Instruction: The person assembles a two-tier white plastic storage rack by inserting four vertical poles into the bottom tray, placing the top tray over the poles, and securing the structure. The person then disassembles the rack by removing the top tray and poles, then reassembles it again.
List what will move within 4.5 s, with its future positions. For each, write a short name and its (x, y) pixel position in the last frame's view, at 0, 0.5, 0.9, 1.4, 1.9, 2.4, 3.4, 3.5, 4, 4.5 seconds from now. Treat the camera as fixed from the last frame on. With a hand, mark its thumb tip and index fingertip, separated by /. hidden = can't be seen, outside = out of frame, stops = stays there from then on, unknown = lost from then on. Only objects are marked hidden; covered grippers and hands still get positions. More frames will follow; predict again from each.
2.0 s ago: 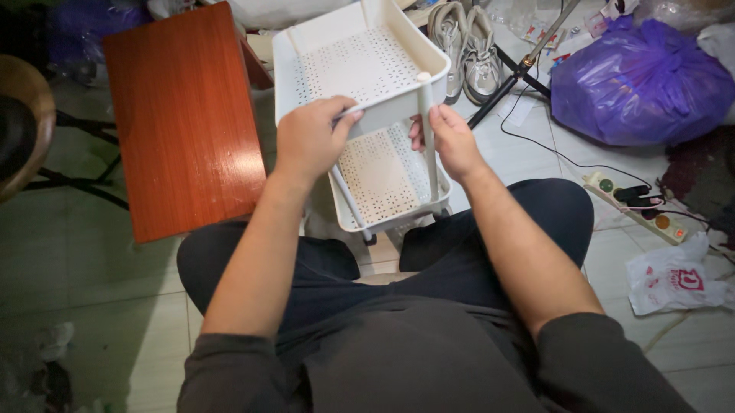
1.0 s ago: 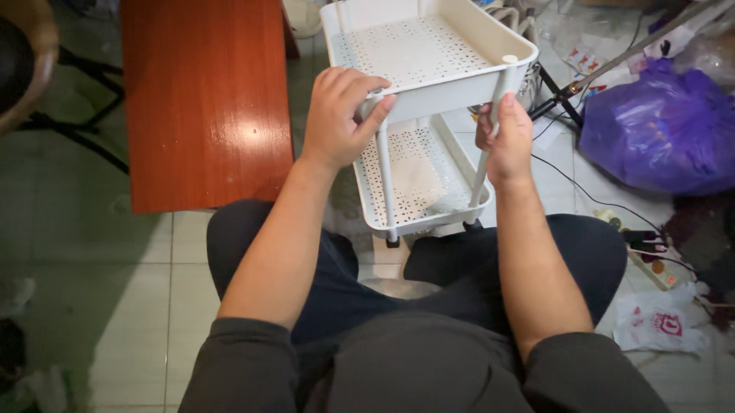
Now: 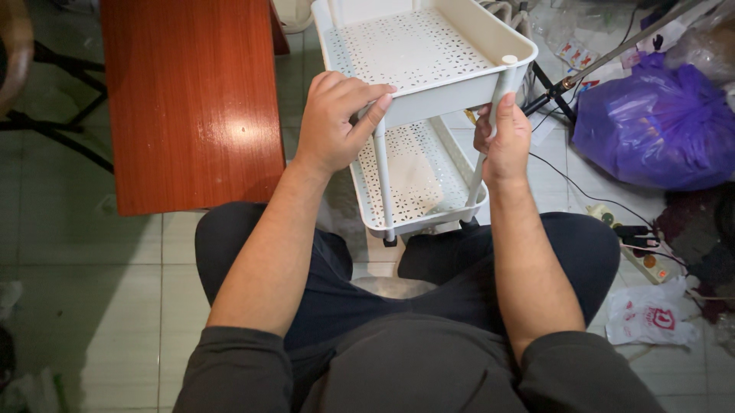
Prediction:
white perforated plastic tray: (419, 53) (417, 48) (424, 54) (419, 51) (420, 52) (410, 52) (407, 73) (405, 74) (408, 91) (409, 103)
white perforated tray with wheels: (413, 174) (415, 174) (424, 182) (424, 176) (425, 178) (425, 167) (403, 175) (401, 175) (380, 186) hidden
white plastic pole: (481, 161) (490, 150) (493, 160) (489, 155) (488, 157) (481, 151) (456, 169) (454, 169) hidden hidden
left hand: (389, 101)/(390, 95) (390, 97)/(388, 90) (396, 102)/(398, 90) (393, 103)/(398, 88) (393, 104)/(395, 89) (399, 144)/(402, 130) (362, 141)/(337, 79) (353, 143)/(331, 80) (315, 122)/(321, 72) (371, 123)/(370, 88)
right hand: (513, 95)/(486, 115) (528, 99)/(524, 96) (400, 141)/(393, 140) (392, 123)/(377, 144) (404, 123)/(377, 153) (374, 159)/(373, 160) (495, 120)/(499, 107) (492, 124)/(491, 115) (453, 184)/(451, 179) (439, 197)/(428, 186)

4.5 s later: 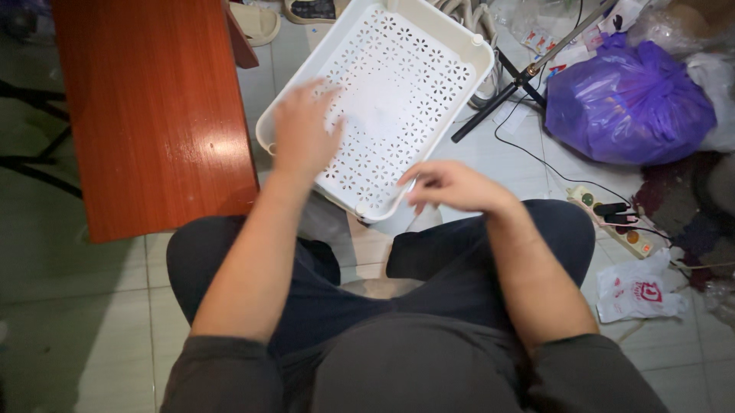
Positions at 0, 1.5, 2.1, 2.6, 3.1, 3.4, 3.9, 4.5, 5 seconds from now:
white perforated plastic tray: (379, 103) (356, 64) (367, 70) (362, 65) (359, 69) (356, 68) (363, 66) stops
white perforated tray with wheels: hidden (369, 152) (385, 164) (365, 163) (320, 142) (318, 141) (377, 176) (375, 180) (374, 186)
white plastic pole: hidden (461, 64) hidden hidden hidden hidden (462, 124) (464, 116) (456, 129)
white plastic pole: hidden hidden (432, 167) hidden hidden hidden (405, 191) (402, 189) (399, 191)
white plastic pole: hidden hidden (282, 134) (278, 98) (277, 105) (275, 104) (280, 114) (275, 115) (277, 108)
left hand: (343, 125)/(340, 91) (319, 128)/(331, 110) (376, 149)/(367, 128) (349, 129)/(326, 97) (416, 180)/(417, 136) (409, 176)/(420, 150) (405, 155)/(419, 131) (396, 149)/(408, 131) (396, 152)/(405, 137)
right hand: (417, 195)/(405, 185) (412, 167)/(406, 146) (452, 143)/(455, 130) (411, 186)/(418, 144) (431, 172)/(436, 154) (402, 179)/(402, 160) (400, 168)/(388, 160) (407, 151)/(387, 164) (421, 145)/(394, 165)

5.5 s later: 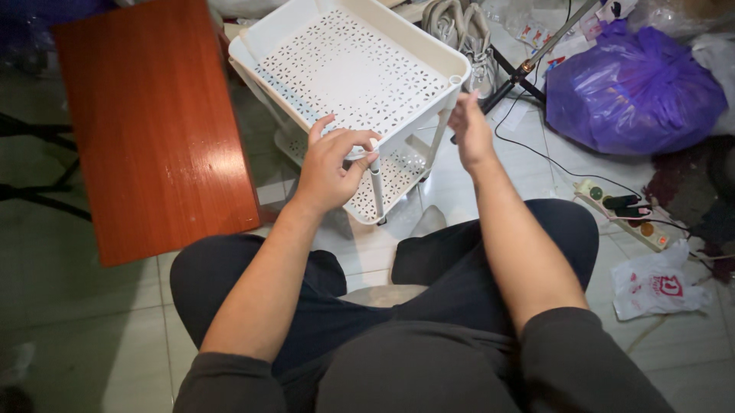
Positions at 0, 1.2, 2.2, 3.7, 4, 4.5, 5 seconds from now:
white perforated plastic tray: (348, 71) (353, 73) (344, 75) (352, 81) (356, 84) (379, 74) (355, 64)
white perforated tray with wheels: (373, 178) (387, 170) (388, 188) (395, 184) (338, 180) (358, 132) (358, 132)
white plastic pole: (441, 132) (428, 152) (419, 154) (419, 161) hidden hidden hidden
white plastic pole: (378, 193) (357, 203) hidden hidden hidden (311, 203) (311, 203)
white plastic pole: (264, 101) hidden hidden hidden hidden (263, 67) (263, 67)
left hand: (372, 155)/(373, 143) (378, 144)/(405, 118) (402, 143)/(426, 109) (413, 137)/(431, 110) (418, 148)/(439, 123) (422, 169)/(447, 149) (399, 170)/(427, 149)
right hand: (476, 94)/(446, 97) (447, 118)/(426, 123) (433, 124)/(411, 130) (437, 130)/(418, 144) (447, 124)/(422, 125) (441, 124)/(430, 114) (450, 108)/(435, 73)

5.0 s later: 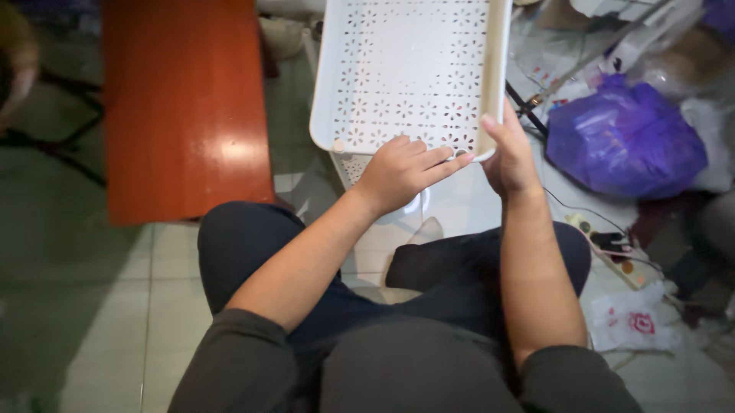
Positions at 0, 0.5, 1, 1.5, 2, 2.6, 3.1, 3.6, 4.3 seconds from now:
white perforated plastic tray: (411, 63) (297, 66) (207, 58) (209, 72) (219, 82) (231, 96) (225, 88) (225, 85) (233, 84)
left hand: (437, 171)/(471, 155) (359, 153)/(374, 135) (247, 121)/(236, 103) (158, 92)/(168, 77) (234, 103)/(175, 60) (294, 138)/(263, 99) (280, 147)/(257, 102) (261, 156)/(241, 112) (244, 157)/(224, 115)
right hand: (495, 120)/(482, 84) (409, 104)/(414, 43) (348, 72)/(342, 45) (312, 101)/(287, 95) (303, 106)/(305, 87) (297, 132)/(306, 106) (295, 184)/(281, 149) (292, 181)/(284, 143) (277, 186)/(264, 148)

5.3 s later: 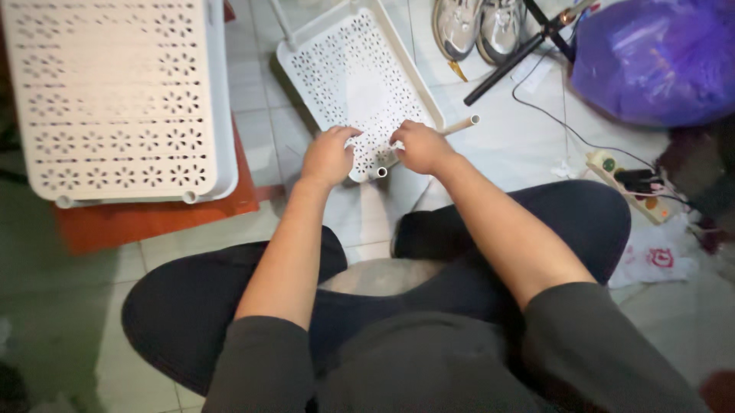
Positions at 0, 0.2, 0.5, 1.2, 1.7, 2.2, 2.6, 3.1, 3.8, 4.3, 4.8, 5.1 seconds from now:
white perforated tray with wheels: (362, 86) (360, 90) (360, 90) (387, 108) (387, 145) (384, 118) (359, 84) stops
white plastic pole: (457, 126) (456, 129) (456, 130) (468, 61) (455, 39) (485, 29) (504, 92) (480, 134) (470, 137) (469, 140) (467, 138) (457, 145)
white plastic pole: (377, 174) (377, 175) (377, 175) (352, 108) (331, 57) (363, 23) outside (458, 19) (461, 22) stops
white plastic pole: (280, 21) (285, 29) (291, 30) (309, 33) hidden hidden hidden (436, 97) (421, 99) stops
white plastic pole: hidden hidden hidden (382, 19) (401, 62) (371, 57) (387, 109) (405, 168) (407, 165) (420, 165) (409, 166) (424, 165)
left hand: (352, 149)/(359, 136) (350, 171)/(358, 159) (354, 183)/(364, 176) (358, 186)/(357, 179) (337, 152)/(334, 147) (365, 140)/(366, 116) (394, 162)/(380, 121) (388, 166)/(374, 108) stops
right hand: (398, 153)/(395, 149) (404, 165)/(402, 163) (406, 173)/(402, 170) (408, 181)/(408, 177) (410, 149)/(396, 152) (400, 99)/(388, 96) (382, 93)/(369, 65) (380, 125)/(383, 87) (394, 143)/(390, 140) (386, 144)/(393, 142) (392, 140)/(395, 141) (401, 134)/(401, 151)

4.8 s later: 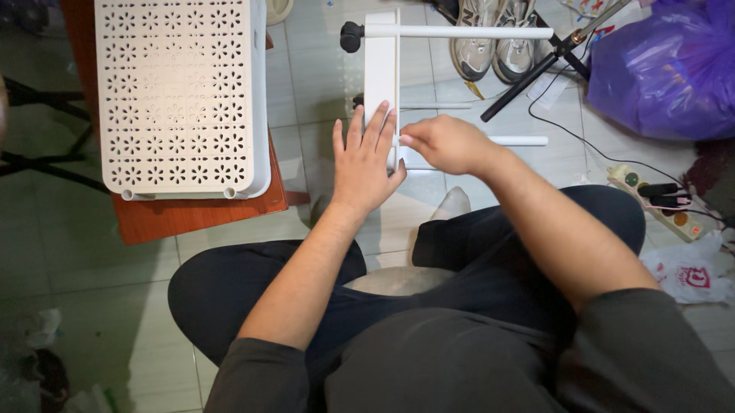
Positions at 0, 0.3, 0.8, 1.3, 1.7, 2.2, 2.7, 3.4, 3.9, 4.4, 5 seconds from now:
white perforated tray with wheels: (380, 92) (382, 91) (378, 91) (360, 96) (355, 112) (355, 109) (365, 106) (358, 118) (349, 132) (348, 135) (349, 139)
white plastic pole: (480, 141) (470, 148) (447, 129) (418, 100) (198, 47) (168, 69) (160, 52) (156, 103) stops
white plastic pole: (474, 31) (478, 32) (477, 30) (456, 41) (456, 41) (456, 41) (463, 40) (448, 55) (438, 64) (443, 68) (445, 75)
white plastic pole: (436, 106) (439, 106) (414, 107) hidden hidden hidden (431, 114) (418, 116) (395, 120) (404, 120) hidden
white plastic pole: (425, 170) (439, 169) (449, 168) (422, 178) (422, 178) (422, 178) (415, 176) (416, 179) (416, 181) stops
left hand: (400, 164)/(393, 112) (401, 164)/(394, 113) (417, 163)/(405, 118) (398, 154)/(391, 124) (205, 91)/(192, 71) (174, 111)/(162, 100) (227, 94)/(211, 71) (377, 125)/(373, 92) (376, 126)/(362, 74) stops
right hand: (407, 143)/(410, 144) (417, 138)/(416, 154) (479, 55)/(455, 57) (466, 69)/(438, 65) (402, 128)/(395, 119) (392, 144)/(384, 136) (389, 148)/(384, 139) (370, 182)/(375, 153) (387, 90)/(388, 67) (374, 81)/(369, 69) (377, 87)/(374, 74)

